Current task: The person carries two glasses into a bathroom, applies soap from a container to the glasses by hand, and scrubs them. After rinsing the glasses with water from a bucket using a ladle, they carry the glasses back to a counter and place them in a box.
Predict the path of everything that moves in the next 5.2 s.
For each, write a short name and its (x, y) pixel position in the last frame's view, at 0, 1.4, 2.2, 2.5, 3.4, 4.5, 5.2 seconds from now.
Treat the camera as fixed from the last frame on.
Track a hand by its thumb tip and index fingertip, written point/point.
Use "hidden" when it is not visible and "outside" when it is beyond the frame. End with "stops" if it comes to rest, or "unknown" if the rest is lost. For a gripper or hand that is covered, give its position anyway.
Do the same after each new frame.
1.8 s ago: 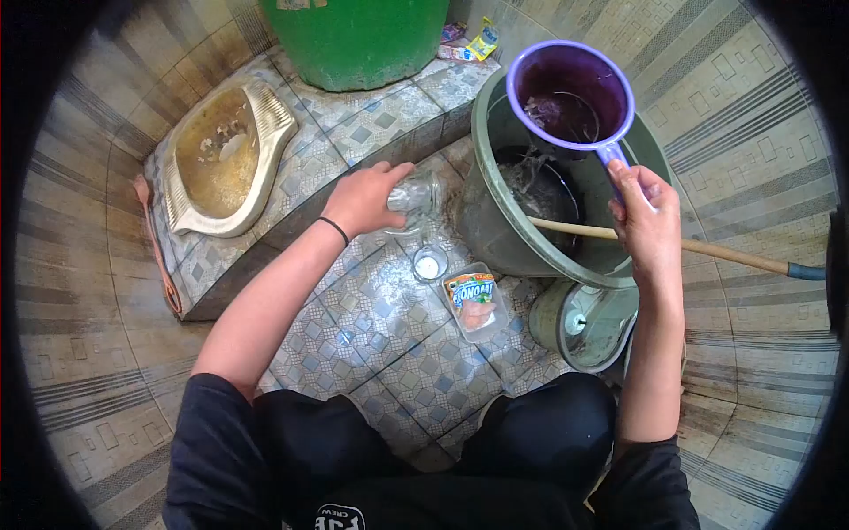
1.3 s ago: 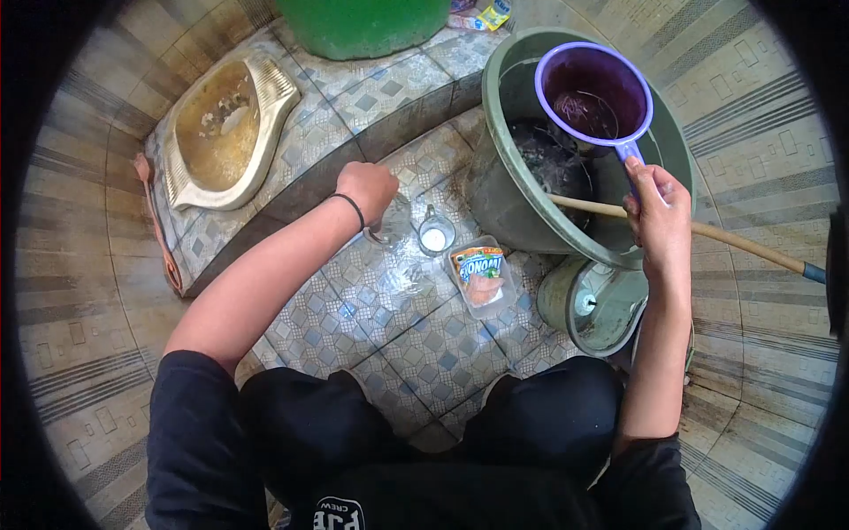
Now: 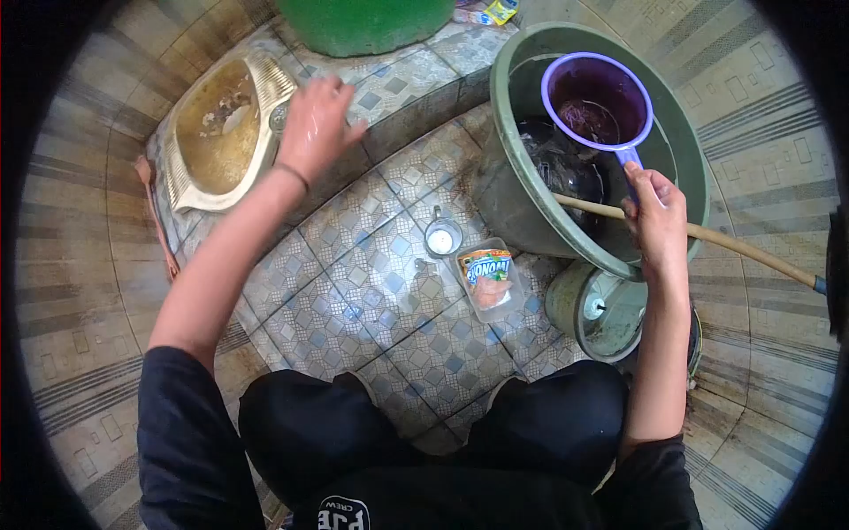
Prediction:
clear glass mug: (281, 123) (296, 133) stops
clear glass mug: (442, 237) (435, 188) (451, 162) (449, 163) (446, 168) (444, 163) (409, 173)
purple plastic ladle: (597, 103) (591, 74) (522, 91) (515, 82) (516, 70) (530, 49) outside
left hand: (360, 121)/(351, 90) (420, 152)/(435, 161) (420, 126)/(468, 139) (426, 126)/(472, 140) (470, 173)/(447, 130) (471, 167)/(452, 133) (442, 187)/(419, 143)
right hand: (632, 163)/(629, 190) (647, 136)/(642, 151) (611, 189)/(638, 207) (605, 177)/(633, 197) (600, 167)/(628, 182) (608, 156)/(620, 186) (410, 83)/(427, 97)

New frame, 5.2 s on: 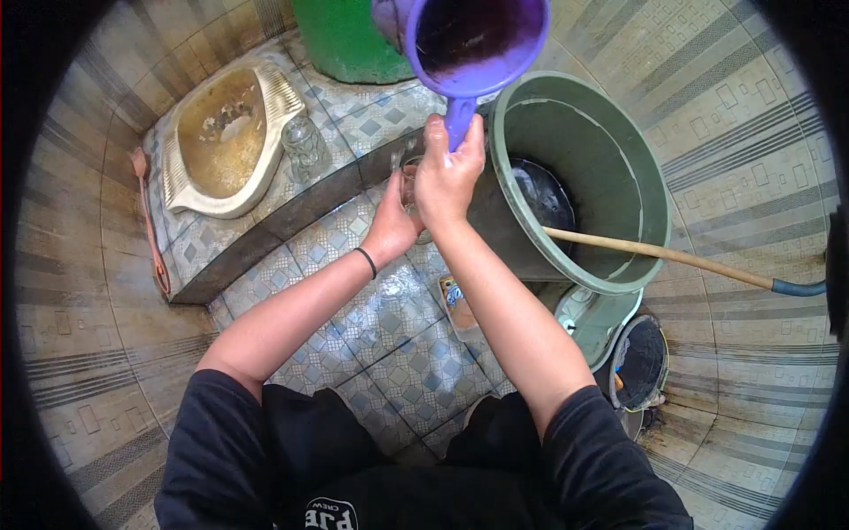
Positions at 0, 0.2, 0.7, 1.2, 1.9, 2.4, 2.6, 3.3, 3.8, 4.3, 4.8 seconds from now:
clear glass mug: (414, 195) (408, 205) (412, 201) (413, 204) (425, 211) (425, 216) (421, 215) (445, 193) (441, 213) (450, 193) (435, 191)
purple plastic ladle: (471, 36) (480, 37) (456, 41) (419, 50) (559, 156) (529, 183) (539, 153) (521, 119) (498, 130) (507, 128) (507, 130)
left hand: (439, 210)/(421, 170) (434, 209)/(420, 172) (438, 210)/(417, 169) (420, 178)/(425, 180) (437, 206)/(441, 193) (421, 179)/(434, 195) (432, 194)/(432, 192) (462, 212)/(435, 159) (436, 171)/(450, 193) (463, 219)/(442, 161) (454, 185)/(439, 151)
right hand: (432, 117)/(443, 131) (411, 120)/(422, 127) (414, 106)/(421, 110) (412, 133)/(416, 144) (581, 210)/(582, 203) (540, 200)/(549, 211) (569, 184)/(572, 204) (584, 199)/(603, 214) (564, 216)/(585, 223) (575, 216)/(591, 226) (570, 222)/(589, 234)

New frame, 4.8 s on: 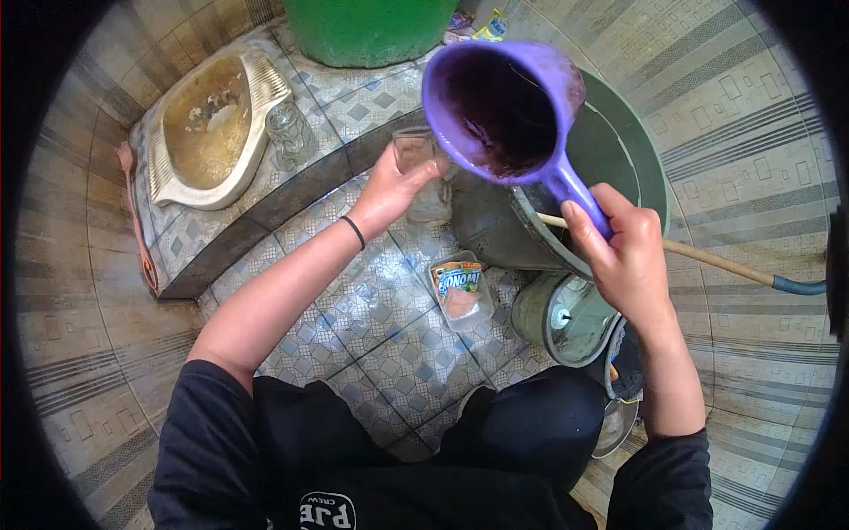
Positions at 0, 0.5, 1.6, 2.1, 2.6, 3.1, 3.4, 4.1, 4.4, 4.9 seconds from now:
clear glass mug: (424, 176) (422, 190) (396, 214) (364, 201) (360, 237) (374, 231) (396, 208) (407, 210) (399, 194) (383, 228)
purple plastic ladle: (501, 113) (567, 139) (534, 166) stops
left hand: (445, 170)/(429, 135) (405, 146)/(440, 181) (399, 162)/(425, 194) (368, 157)/(376, 182) (361, 193)/(375, 225) (367, 185)/(388, 217) (381, 165)/(412, 196) (400, 166)/(427, 184) (396, 161)/(412, 178) (404, 182)/(412, 215)
right hand: (569, 211)/(590, 223) (596, 197)/(602, 199) (415, 256)/(428, 253) (424, 244)/(430, 230) (494, 193)/(492, 201) (483, 172)/(485, 183) (476, 125)/(479, 165) (511, 170)/(503, 176) (549, 103)/(522, 128) (394, 262)/(424, 253)

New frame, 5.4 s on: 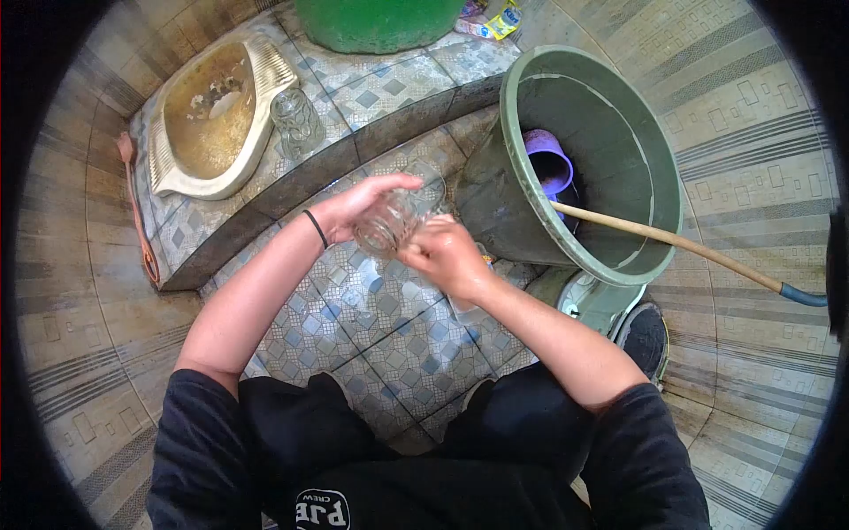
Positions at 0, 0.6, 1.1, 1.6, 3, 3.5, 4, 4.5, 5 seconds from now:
clear glass mug: (297, 123) (297, 123) (297, 123) (297, 123) (266, 248) hidden hidden hidden hidden
clear glass mug: (394, 219) (383, 178) (415, 179) (398, 213) (652, 175) hidden hidden hidden hidden
left hand: (420, 183)/(425, 199) (377, 133)/(423, 166) (405, 143)/(437, 157) (406, 158)/(419, 192) (218, 343)/(261, 405) unknown
right hand: (399, 258)/(407, 252) (442, 207)/(455, 208) (477, 185)/(433, 200) (422, 255)/(430, 243) (668, 266)/(664, 328) unknown

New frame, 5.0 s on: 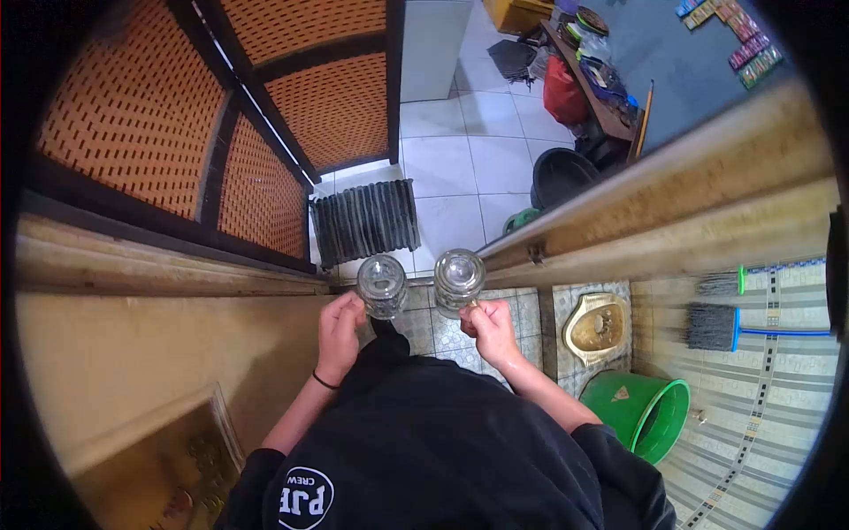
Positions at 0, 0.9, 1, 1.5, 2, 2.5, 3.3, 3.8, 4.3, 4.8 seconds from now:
clear glass mug: (382, 285) (437, 68) (464, 58) (532, 61) (546, 30) outside outside outside outside outside
clear glass mug: (459, 280) (511, 106) (535, 106) (561, 118) (584, 51) outside outside outside outside outside
left hand: (358, 303)/(358, 325) (411, 62)/(406, 73) (442, 51)/(433, 60) (519, 52)/(510, 56) (533, 20)/(530, 25) outside outside outside outside outside
right hand: (464, 307)/(468, 330) (506, 111)/(497, 129) (526, 109)/(519, 122) (565, 115)/(553, 125) (592, 53)/(593, 62) outside/(580, 0) outside outside outside outside

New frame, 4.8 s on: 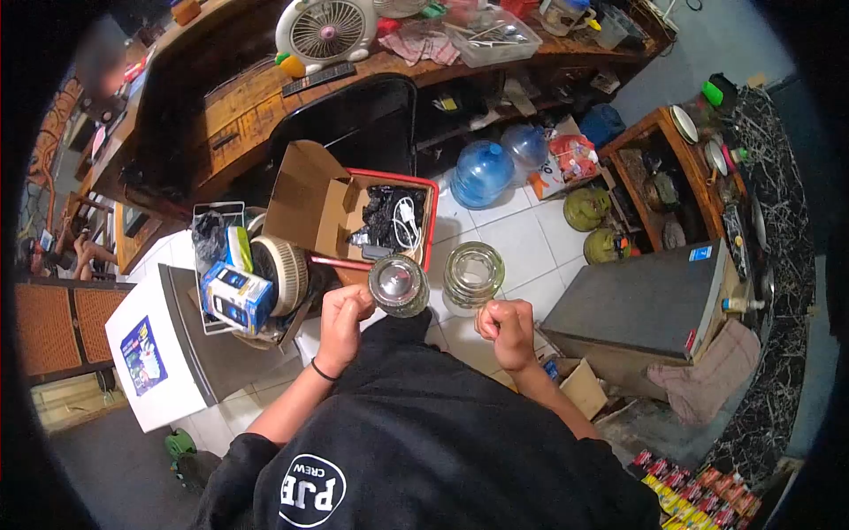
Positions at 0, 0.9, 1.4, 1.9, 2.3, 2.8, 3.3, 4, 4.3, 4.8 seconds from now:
clear glass mug: (398, 285) (318, 81) (327, 78) (335, 81) stops
clear glass mug: (474, 274) (355, 46) (355, 56) (367, 61) stops
left hand: (360, 296)/(358, 316) (298, 84)/(303, 101) (302, 77)/(307, 88) (315, 78)/(316, 91) (307, 79)/(300, 83) (294, 222)/(285, 219) (290, 242)/(288, 228) (338, 208)/(329, 190) (385, 229)/(379, 221) (327, 226)/(306, 223)
right hand: (492, 302)/(494, 334) (377, 50)/(392, 66) (373, 54)/(390, 61) (383, 57)/(394, 69) (402, 55)/(402, 55) (422, 228)/(426, 235) (426, 230)/(430, 234) (399, 228)/(406, 225) (393, 219)/(398, 201) (407, 204)/(409, 192)

